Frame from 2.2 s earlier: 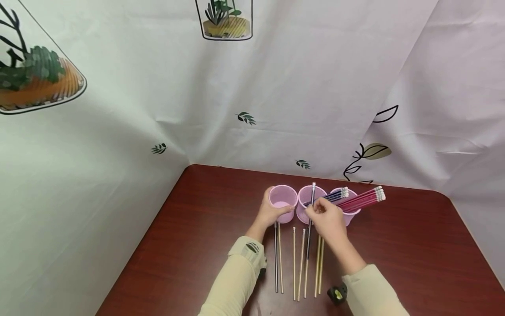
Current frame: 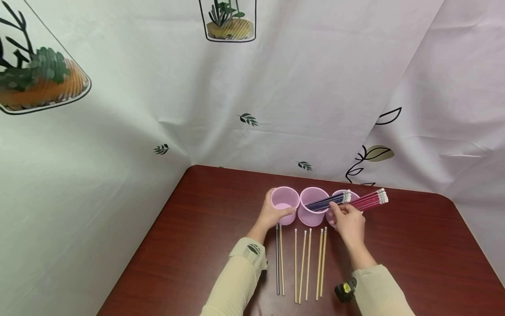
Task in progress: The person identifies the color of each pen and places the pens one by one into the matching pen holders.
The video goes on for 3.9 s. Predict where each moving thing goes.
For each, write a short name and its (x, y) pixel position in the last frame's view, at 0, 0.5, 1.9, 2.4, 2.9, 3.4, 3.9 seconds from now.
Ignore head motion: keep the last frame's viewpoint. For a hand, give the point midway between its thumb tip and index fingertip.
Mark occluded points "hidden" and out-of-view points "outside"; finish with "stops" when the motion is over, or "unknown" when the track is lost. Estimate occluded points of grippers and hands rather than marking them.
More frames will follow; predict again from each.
dark blue pencil: (278, 259) (278, 259) (298, 256) (307, 247) (325, 218) (347, 192) (334, 202)
yellow pencil: (282, 260) (282, 260) (300, 267) stops
right hand: (331, 208) (281, 245) (294, 256) (303, 241) (325, 207) (351, 181) (340, 200)

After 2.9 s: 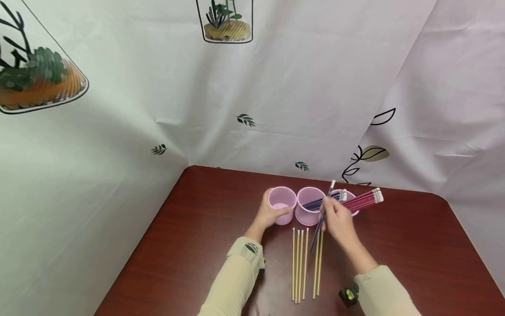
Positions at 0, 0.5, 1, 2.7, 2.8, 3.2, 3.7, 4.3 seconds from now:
dark blue pencil: (322, 217) (343, 191) (330, 201) hidden hidden hidden hidden hidden
yellow pencil: (294, 265) (294, 265) (294, 265) (294, 265) (294, 265) (293, 266) (288, 262) (289, 235)
left hand: (280, 200) (279, 200) (279, 200) (290, 222) (290, 242) (288, 252) (289, 250) (292, 222)
right hand: (321, 206) (347, 181) (337, 199) (350, 209) (349, 209) (346, 205) stops

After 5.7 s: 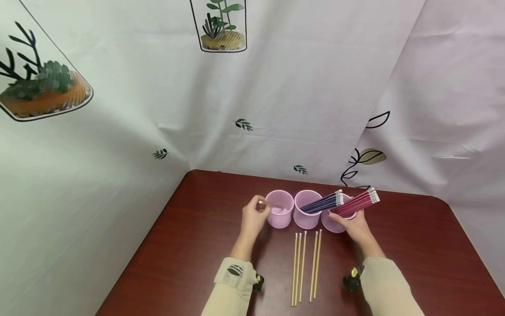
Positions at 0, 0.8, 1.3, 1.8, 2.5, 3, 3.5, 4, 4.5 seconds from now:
yellow pencil: (294, 269) (294, 269) (294, 269) (294, 268) (296, 256) (285, 219) (267, 188) (267, 204) (268, 208)
left hand: (265, 207) (261, 211) (284, 246) (291, 252) (295, 243) (283, 206) (257, 185) (257, 197) (257, 204)

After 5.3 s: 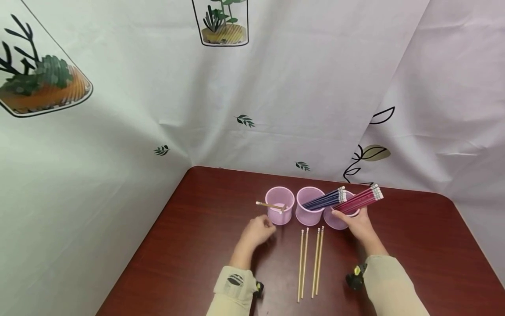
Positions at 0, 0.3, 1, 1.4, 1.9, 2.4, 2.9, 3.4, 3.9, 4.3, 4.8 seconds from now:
yellow pencil: (301, 265) (301, 265) (297, 267) (295, 263) (302, 239) (282, 195) (276, 194) (274, 195) (275, 201) (275, 203) (275, 206)
left hand: (270, 230) (294, 245) (296, 251) (299, 246) (301, 216) (272, 185) (268, 186) (267, 189) (270, 198) (269, 199) (271, 202)

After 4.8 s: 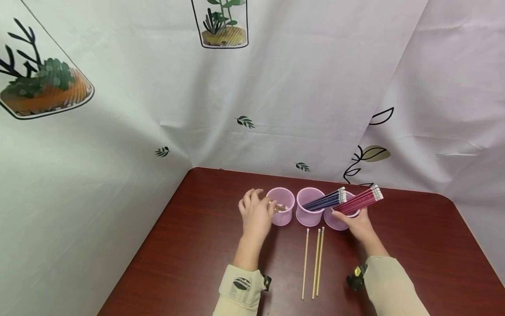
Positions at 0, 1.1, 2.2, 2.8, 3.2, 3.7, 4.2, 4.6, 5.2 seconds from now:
yellow pencil: (305, 263) (305, 263) (305, 264) (299, 261) (297, 243) (290, 210) (274, 191) (279, 197) (281, 201)
left hand: (271, 203) (269, 210) (304, 246) (302, 245) (301, 224) (282, 190) (265, 183) (272, 190) (276, 197)

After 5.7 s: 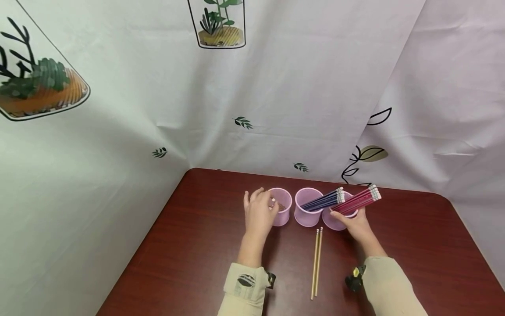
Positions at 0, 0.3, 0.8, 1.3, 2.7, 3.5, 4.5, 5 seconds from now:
yellow pencil: (314, 264) (314, 264) (314, 264) (314, 264) (309, 254) (290, 214) (278, 209) (280, 207)
left hand: (271, 203) (267, 211) (284, 212) (308, 240) (308, 244) (285, 202) (279, 210) (278, 208)

